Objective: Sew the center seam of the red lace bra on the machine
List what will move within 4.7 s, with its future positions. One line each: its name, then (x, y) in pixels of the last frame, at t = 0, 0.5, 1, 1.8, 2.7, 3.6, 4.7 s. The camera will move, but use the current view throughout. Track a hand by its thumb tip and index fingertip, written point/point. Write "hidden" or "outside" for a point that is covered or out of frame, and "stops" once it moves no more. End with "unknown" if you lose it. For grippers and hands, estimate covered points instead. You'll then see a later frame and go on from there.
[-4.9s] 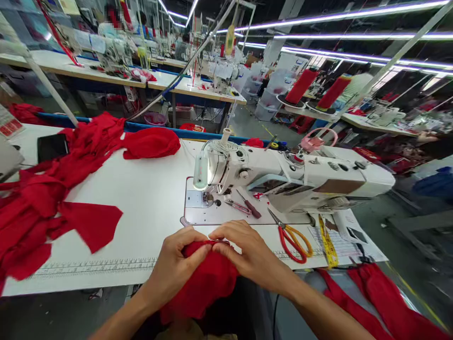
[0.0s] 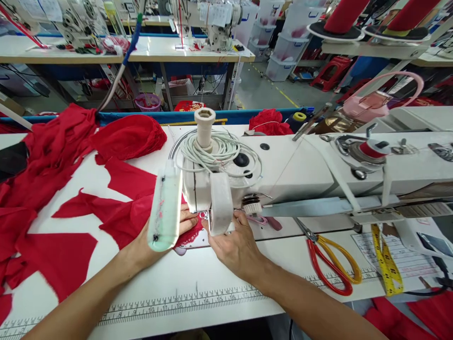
red lace bra: (134, 210) (129, 208) (129, 238) outside (198, 265) (198, 260) (198, 261)
right hand: (214, 226)/(206, 226) (213, 225)/(204, 223) (213, 227)/(206, 231) outside/(167, 326) (217, 266)/(204, 256) (206, 264)/(204, 232) (209, 266)/(204, 238)

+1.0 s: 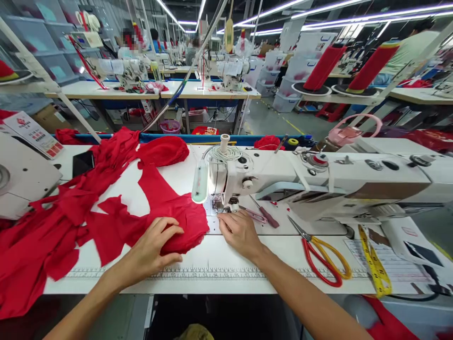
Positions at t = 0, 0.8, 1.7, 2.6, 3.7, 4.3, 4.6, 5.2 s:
red lace bra: (164, 215) (174, 262) (212, 240) (211, 240) (211, 242) (211, 241) (209, 242) (208, 239)
left hand: (181, 248)/(184, 232) (196, 265)/(200, 247) (203, 247)/(214, 239) (210, 241)/(207, 217) (205, 243)/(215, 232) (204, 242)/(215, 232) (204, 242)/(214, 230) (200, 240)/(210, 231)
right hand: (224, 217)/(218, 221) (207, 266)/(195, 258) (226, 242)/(217, 235) (218, 244)/(216, 220) (219, 246)/(217, 225) (216, 218)/(220, 224) (221, 220)/(220, 224) (216, 233)/(214, 225)

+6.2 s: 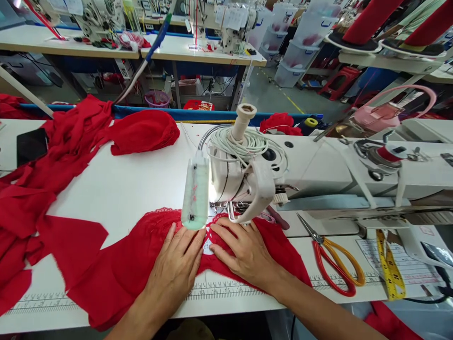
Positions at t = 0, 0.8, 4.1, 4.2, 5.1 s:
red lace bra: (205, 247) (205, 249) (205, 264) (205, 264) (206, 254)
right hand: (214, 241)/(212, 227) (213, 241)/(210, 228) (251, 299)/(239, 290) (250, 284)/(237, 269) (212, 267)/(209, 222)

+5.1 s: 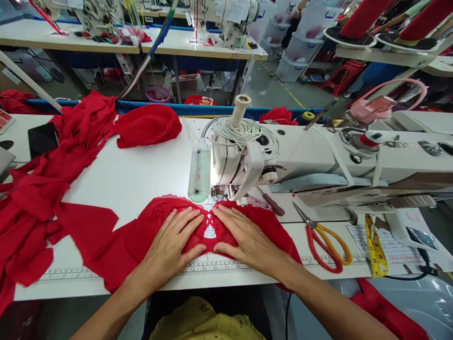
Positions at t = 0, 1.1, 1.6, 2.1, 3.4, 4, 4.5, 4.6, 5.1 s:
left hand: (203, 244)/(204, 215) (203, 242)/(205, 215) (207, 238)/(216, 224) (204, 237)/(216, 227) (206, 230)/(207, 212) (202, 230)/(209, 220) stops
right hand: (214, 247)/(210, 208) (214, 247)/(210, 209) (222, 234)/(213, 230) (220, 237)/(215, 227) (211, 234)/(211, 215) (213, 234)/(213, 214) (215, 233)/(215, 218) stops

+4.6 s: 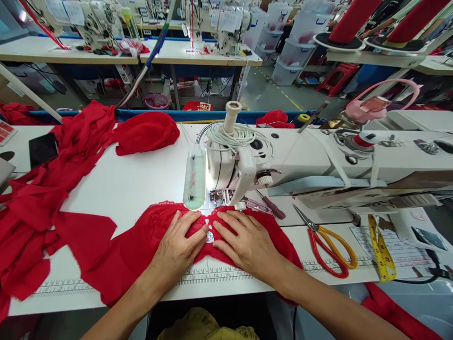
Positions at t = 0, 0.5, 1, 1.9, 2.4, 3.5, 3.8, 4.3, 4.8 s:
red lace bra: (207, 240) (207, 240) (207, 240) (207, 241) (206, 248) (204, 252) stops
pink thread snips: (258, 207) (258, 207) (258, 207) (258, 207) (258, 207) (253, 207) (225, 238) stops
left hand: (201, 235)/(209, 227) (201, 236)/(209, 226) (201, 236)/(209, 229) (208, 225)/(202, 220) (216, 233)/(204, 236) (212, 232)/(206, 237) (215, 234)/(200, 238) stops
right hand: (215, 240)/(214, 223) (216, 237)/(213, 223) (218, 236)/(215, 224) (220, 221)/(219, 220) (224, 212)/(219, 219) (263, 213)/(253, 212) (228, 246)/(233, 242) (226, 239)/(233, 240) (226, 241)/(232, 238)

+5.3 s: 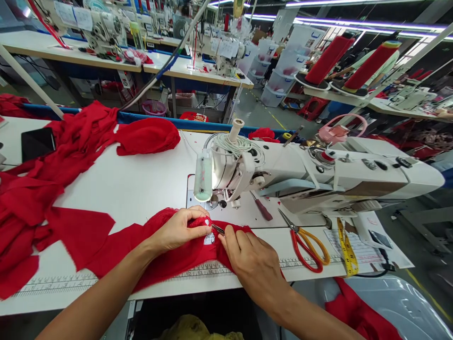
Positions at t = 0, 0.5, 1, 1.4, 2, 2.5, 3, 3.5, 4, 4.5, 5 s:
red lace bra: (202, 246) (201, 246) (201, 246) (205, 246) (205, 246) (204, 239) stops
pink thread snips: (220, 230) (220, 229) (222, 231) (225, 225) (232, 220) (254, 202) stops
left hand: (214, 228)/(201, 232) (214, 228)/(203, 233) (214, 229)/(203, 234) (214, 229)/(210, 233) (212, 227)/(206, 232) (200, 231)/(207, 226) (201, 237)/(208, 224) (200, 228)/(202, 215) (200, 233)/(197, 210) (201, 234)/(197, 209) (198, 232)/(199, 213)
right hand: (226, 234)/(227, 231) (225, 234)/(228, 230) (221, 236)/(226, 234) (217, 230)/(229, 237) (225, 222)/(228, 227) (226, 222)/(212, 217) (214, 226)/(209, 222) (209, 230)/(207, 215) (209, 241)/(210, 212) (208, 244)/(211, 212) (208, 244)/(210, 214)

